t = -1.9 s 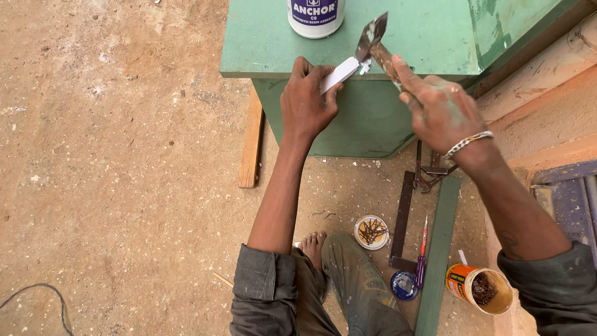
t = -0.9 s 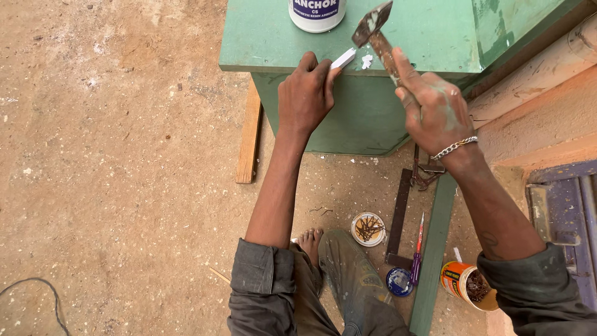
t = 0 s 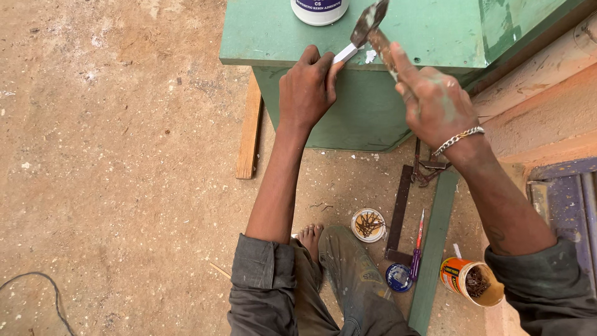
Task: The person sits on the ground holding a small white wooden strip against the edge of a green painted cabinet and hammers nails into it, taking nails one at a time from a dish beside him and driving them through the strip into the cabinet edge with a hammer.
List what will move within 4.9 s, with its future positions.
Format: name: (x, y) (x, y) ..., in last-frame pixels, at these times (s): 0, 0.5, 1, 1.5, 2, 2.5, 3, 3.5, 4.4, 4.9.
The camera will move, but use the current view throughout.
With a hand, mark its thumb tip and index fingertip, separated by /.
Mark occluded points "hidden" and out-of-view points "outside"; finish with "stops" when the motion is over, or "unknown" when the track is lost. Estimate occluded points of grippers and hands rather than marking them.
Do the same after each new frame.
small white strip: (343, 55) (343, 55) (342, 56) (339, 58) (337, 58) (335, 58) (336, 65) (335, 53) (336, 57) (332, 60)
hammer with short paint-stained handle: (391, 60) (411, 49) (412, 58) (402, 67) (410, 65) (417, 69) (408, 70) (404, 66) (425, 64) (418, 74)
left hand: (339, 62)/(330, 65) (338, 62)/(330, 63) (335, 65)/(328, 63) (333, 66)/(326, 62) (330, 68)/(324, 62) (328, 66)/(324, 59) (338, 77)/(327, 54) (331, 60)/(314, 72) (332, 67)/(313, 79) (329, 69)/(311, 80)
right hand: (404, 86)/(400, 37) (413, 65)/(412, 18) (412, 72)/(401, 34) (407, 72)/(396, 33) (413, 62)/(413, 22) (417, 73)/(416, 29) (408, 88)/(415, 40) (407, 81)/(407, 35) (416, 56)/(402, 56) (409, 63)/(402, 77)

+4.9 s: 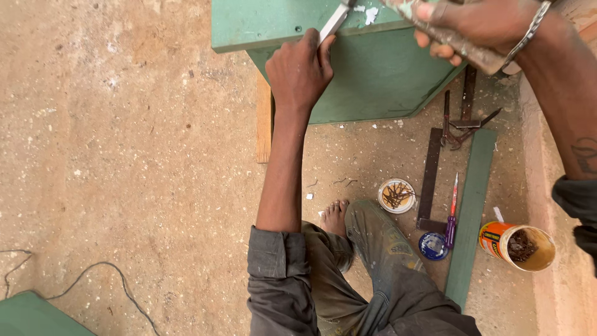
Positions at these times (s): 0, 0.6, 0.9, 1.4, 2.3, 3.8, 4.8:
small white strip: (332, 24) (325, 26) (322, 26) (299, 21) (349, 16) (334, 27) (329, 27)
hammer with short paint-stained handle: (431, 23) (420, 48) (414, 48) (424, 41) (433, 66) (438, 39) (413, 38)
left hand: (330, 35)/(313, 51) (324, 34)/(308, 54) (321, 36)/(306, 59) (305, 37)/(300, 28) (332, 34)/outside (324, 33)/(326, 23) (314, 27)/(314, 19)
right hand: (418, 11)/(413, 29) (408, 29)/(401, 42) (400, 35)/(382, 21) (426, 55)/(432, 3) (432, 80)/(438, 32) (423, 21)/(418, 37) (397, 51)/(391, 7)

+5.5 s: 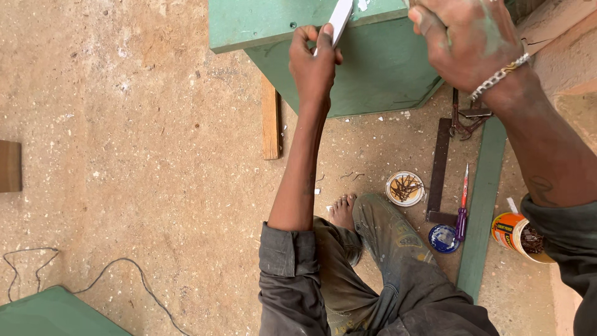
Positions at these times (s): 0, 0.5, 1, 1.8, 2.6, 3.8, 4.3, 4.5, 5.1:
small white strip: (338, 21) (339, 21) (332, 20) (330, 22) (340, 10) hidden (330, 29) (336, 28) (344, 32)
hammer with short paint-stained handle: (415, 9) (395, 15) (398, 15) (403, 15) (398, 5) (470, 84) (461, 182) (441, 192) (441, 192)
hammer with long dark handle: (476, 105) (476, 105) (476, 105) (476, 105) (476, 105) (476, 105) (476, 105) (476, 105) (466, 74)
left hand: (325, 25)/(320, 43) (327, 24)/(322, 44) (318, 33)/(318, 29) (326, 35)/(314, 17) (328, 26)/(323, 15) (324, 34)/(318, 32) (321, 38)/(319, 26) (327, 42)/(323, 27) (338, 48)/(328, 34)
right hand: (417, 20)/(418, 19) (412, 32)/(403, 14) unknown

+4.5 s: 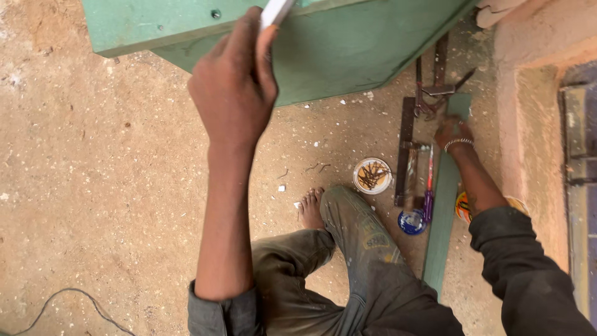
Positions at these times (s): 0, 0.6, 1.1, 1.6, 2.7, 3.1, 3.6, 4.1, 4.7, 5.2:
small white strip: (275, 10) (285, 17) outside outside outside outside outside outside outside outside
hammer with long dark handle: (440, 59) (452, 63) (462, 68) (507, 149) outside outside outside outside outside outside
left hand: (265, 31)/(257, 9) (281, 39)/(264, 20) (282, 30)/(267, 26) outside outside outside outside outside stops
right hand: (428, 125)/(436, 105) (419, 111)/(433, 95) (429, 103)/(428, 90) (443, 117)/(442, 102) outside outside outside outside outside outside

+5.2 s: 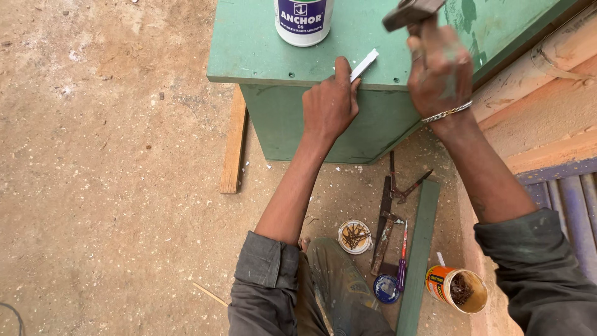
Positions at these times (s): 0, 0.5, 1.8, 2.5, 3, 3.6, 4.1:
small white strip: (363, 66) (359, 67) (347, 74) (348, 73) (352, 70) stops
hammer with long dark handle: (438, 56) (459, 86) (428, 79) (415, 84) (422, 77) (448, 80) (434, 83)
right hand: (406, 42)/(412, 26) (402, 50)/(407, 30) (399, 77)/(399, 35) (399, 69)/(397, 22) (394, 78)/(386, 32) (407, 72)/(391, 35) (415, 65)/(415, 17)

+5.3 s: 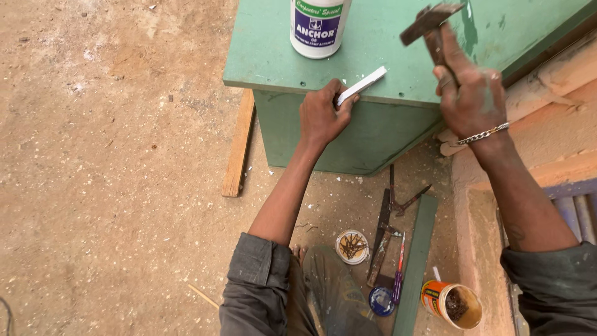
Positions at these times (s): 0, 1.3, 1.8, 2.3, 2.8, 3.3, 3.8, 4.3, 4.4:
small white strip: (362, 85) (359, 82) (350, 85) (355, 89) (355, 90) (355, 93) (359, 92) stops
hammer with long dark handle: (457, 82) hidden (433, 183) (422, 109) (416, 108) (417, 111) (434, 100) (423, 114) (427, 106)
left hand: (354, 94)/(343, 96) (348, 94)/(354, 76) (347, 85)/(341, 75) (351, 90)/(350, 85) (348, 86)/(341, 94) (347, 93)/(346, 111) stops
right hand: (429, 71)/(438, 26) (360, 243)/(365, 225) (434, 152)/(431, 126) (404, 97)/(406, 52) (397, 100)/(390, 60) (401, 103)/(397, 58) (405, 97)/(393, 56) (408, 102)/(402, 60) (411, 100)/(405, 60)

